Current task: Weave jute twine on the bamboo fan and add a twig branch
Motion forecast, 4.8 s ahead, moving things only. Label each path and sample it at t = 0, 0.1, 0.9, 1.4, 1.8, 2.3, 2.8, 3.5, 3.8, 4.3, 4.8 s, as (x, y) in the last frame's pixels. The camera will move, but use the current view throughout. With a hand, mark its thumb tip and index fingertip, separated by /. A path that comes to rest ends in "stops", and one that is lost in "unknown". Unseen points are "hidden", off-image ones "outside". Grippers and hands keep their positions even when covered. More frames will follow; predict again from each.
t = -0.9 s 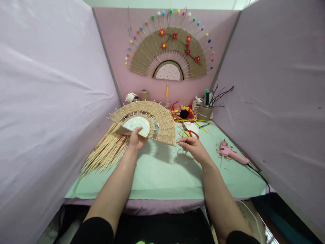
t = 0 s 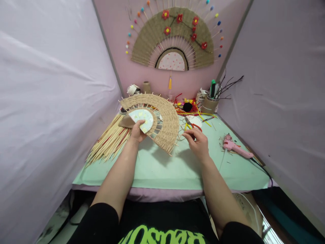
woven jute and bamboo fan with pale blue center: (153, 117) (154, 118) (156, 120) (156, 121) (157, 122) (160, 125) (153, 123) (144, 127) (144, 127) (148, 132) (150, 133)
strand of jute twine: (181, 137) (181, 138) (181, 137) (182, 142) (185, 139) (185, 139) (179, 137) (169, 131) (172, 129) (175, 136) (179, 136)
left hand: (145, 121)/(147, 115) (145, 121)/(147, 116) (145, 122)/(148, 116) (145, 122)/(149, 116) (146, 123)/(150, 116) (146, 125)/(151, 120) (137, 122)/(141, 114) (130, 127)/(135, 120) (130, 127)/(135, 121) (132, 130)/(138, 123) (133, 132)/(140, 125)
right hand: (184, 133)/(184, 135) (184, 134)/(183, 135) (181, 136)/(180, 139) (186, 132)/(184, 132) (187, 133)/(187, 134) (187, 132)/(185, 132) (179, 129)/(176, 131) (168, 126)/(166, 127) (172, 123)/(171, 123) (175, 129)/(172, 128) (179, 128)/(175, 128)

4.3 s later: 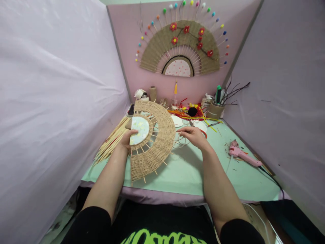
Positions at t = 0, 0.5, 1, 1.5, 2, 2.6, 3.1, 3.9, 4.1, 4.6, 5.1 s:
woven jute and bamboo fan with pale blue center: (153, 134) (155, 136) (154, 135) (154, 135) (155, 134) (140, 125) (149, 131) (156, 138) (155, 136) (154, 141) (156, 144)
strand of jute twine: (180, 139) (183, 139) (185, 139) (183, 138) (182, 136) (178, 136) (175, 128) (181, 133) (181, 132) (184, 132) (184, 133)
left hand: (138, 132)/(144, 125) (139, 133)/(145, 127) (139, 132)/(144, 126) (138, 132)/(144, 125) (140, 131)/(146, 126) (129, 126)/(138, 124) (135, 129)/(143, 126) (141, 131)/(148, 127) (139, 131)/(147, 126) (140, 133)/(148, 126) (142, 135)/(148, 129)
right hand: (179, 132)/(177, 132) (184, 132)/(179, 131) (186, 130)/(184, 129) (183, 130)/(182, 128) (181, 128)/(181, 125) (176, 136)/(178, 136) (181, 126)/(178, 118) (180, 127)/(180, 129) (180, 127)/(179, 127) (184, 127)/(185, 124) (183, 126)/(185, 126)

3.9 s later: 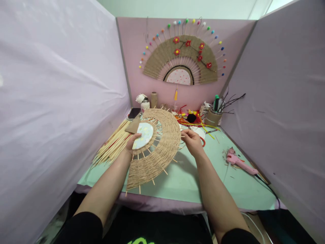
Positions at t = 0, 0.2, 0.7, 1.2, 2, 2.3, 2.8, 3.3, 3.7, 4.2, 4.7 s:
woven jute and bamboo fan with pale blue center: (156, 142) (156, 141) (154, 145) (156, 148) (156, 150) (157, 149) (160, 148) (160, 154) (152, 161) (149, 170) (150, 171)
strand of jute twine: (182, 138) (181, 138) (184, 138) (185, 139) (186, 137) (186, 138) (189, 137) (191, 134) (188, 138) (185, 141) (184, 142)
left hand: (142, 135)/(149, 131) (140, 135)/(148, 130) (140, 137)/(148, 131) (142, 139)/(149, 133) (142, 140)/(149, 137) (144, 139)/(149, 136) (148, 140)/(152, 135) (150, 143)/(154, 137) (145, 146)/(150, 142) (140, 154)/(147, 150) (139, 156)/(147, 150)
right hand: (181, 133)/(181, 135) (181, 133)/(180, 133) (184, 132)/(185, 130) (184, 132)/(185, 132) (185, 132)/(185, 132) (184, 132)/(182, 133) (184, 132)/(184, 135) (189, 128)/(189, 130) (187, 132)/(186, 132) (182, 137)/(182, 135) (182, 137)/(180, 136)

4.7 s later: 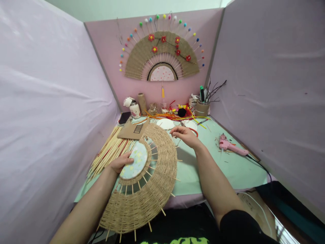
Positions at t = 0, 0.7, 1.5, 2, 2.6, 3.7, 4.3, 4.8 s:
woven jute and bamboo fan with pale blue center: (147, 174) (148, 172) (147, 177) (148, 180) (149, 182) (146, 171) (145, 173) (146, 175)
strand of jute twine: (175, 138) (173, 139) (173, 138) (175, 134) (174, 133) (150, 118) (156, 122) (155, 119)
left hand: (133, 162)/(142, 153) (132, 162)/(143, 153) (131, 165)/(144, 155) (133, 166)/(146, 158) (135, 168)/(148, 159) (128, 156)/(138, 155) (129, 160)/(140, 156) (130, 161)/(141, 157)
right hand: (172, 134)/(171, 133) (170, 137)/(169, 136) (170, 134)/(170, 135) (173, 129)/(172, 129) (171, 129)/(170, 128) (147, 120)/(150, 122) (157, 127)/(157, 126) (153, 118)/(156, 118)

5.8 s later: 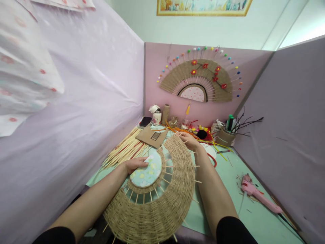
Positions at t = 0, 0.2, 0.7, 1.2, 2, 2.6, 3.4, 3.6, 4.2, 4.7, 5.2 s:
woven jute and bamboo fan with pale blue center: (157, 184) (158, 182) (159, 183) (159, 183) (162, 175) (162, 167) (162, 160) (161, 158) (161, 159) (160, 155) (161, 156)
strand of jute twine: (178, 135) (180, 135) (178, 133) (179, 132) (182, 130) (182, 129) (182, 129) (181, 129) (182, 129) (183, 130) (186, 140)
left hand: (148, 165)/(155, 163) (150, 165)/(156, 160) (151, 166)/(158, 159) (151, 165)/(158, 159) (151, 159)/(156, 154) (151, 154)/(154, 149) (149, 151)/(151, 145) (148, 149)/(150, 144) (147, 149)/(150, 143) stops
right hand: (176, 136)/(177, 138) (179, 135)/(178, 136) (178, 132)/(179, 134) (179, 130)/(179, 135) (182, 128)/(178, 135) (182, 127)/(181, 132) (182, 127)/(184, 134) (182, 129)/(182, 134) (183, 127)/(182, 134) (185, 130)/(182, 136) (187, 141)/(185, 142)

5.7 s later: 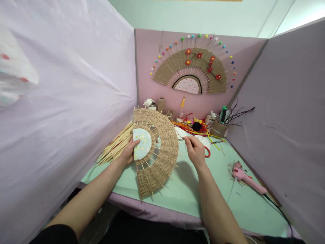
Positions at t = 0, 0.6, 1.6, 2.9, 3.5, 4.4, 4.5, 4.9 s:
woven jute and bamboo fan with pale blue center: (155, 148) (154, 146) (153, 136) (160, 132) (157, 129) stops
strand of jute twine: (182, 138) (180, 140) (177, 141) (186, 139) (184, 145) (182, 145) (182, 145) (180, 149)
left hand: (141, 140)/(143, 135) (140, 140)/(141, 134) (139, 133)/(138, 127) (146, 133)/(148, 128) (144, 131)/(143, 126) (141, 132)/(143, 127) stops
right hand: (186, 138)/(183, 140) (183, 140)/(178, 141) (179, 144)/(176, 142) (188, 139)/(185, 141) (187, 145)/(184, 147) (185, 146)/(181, 144) (184, 146)/(180, 144) (181, 150)/(180, 153)

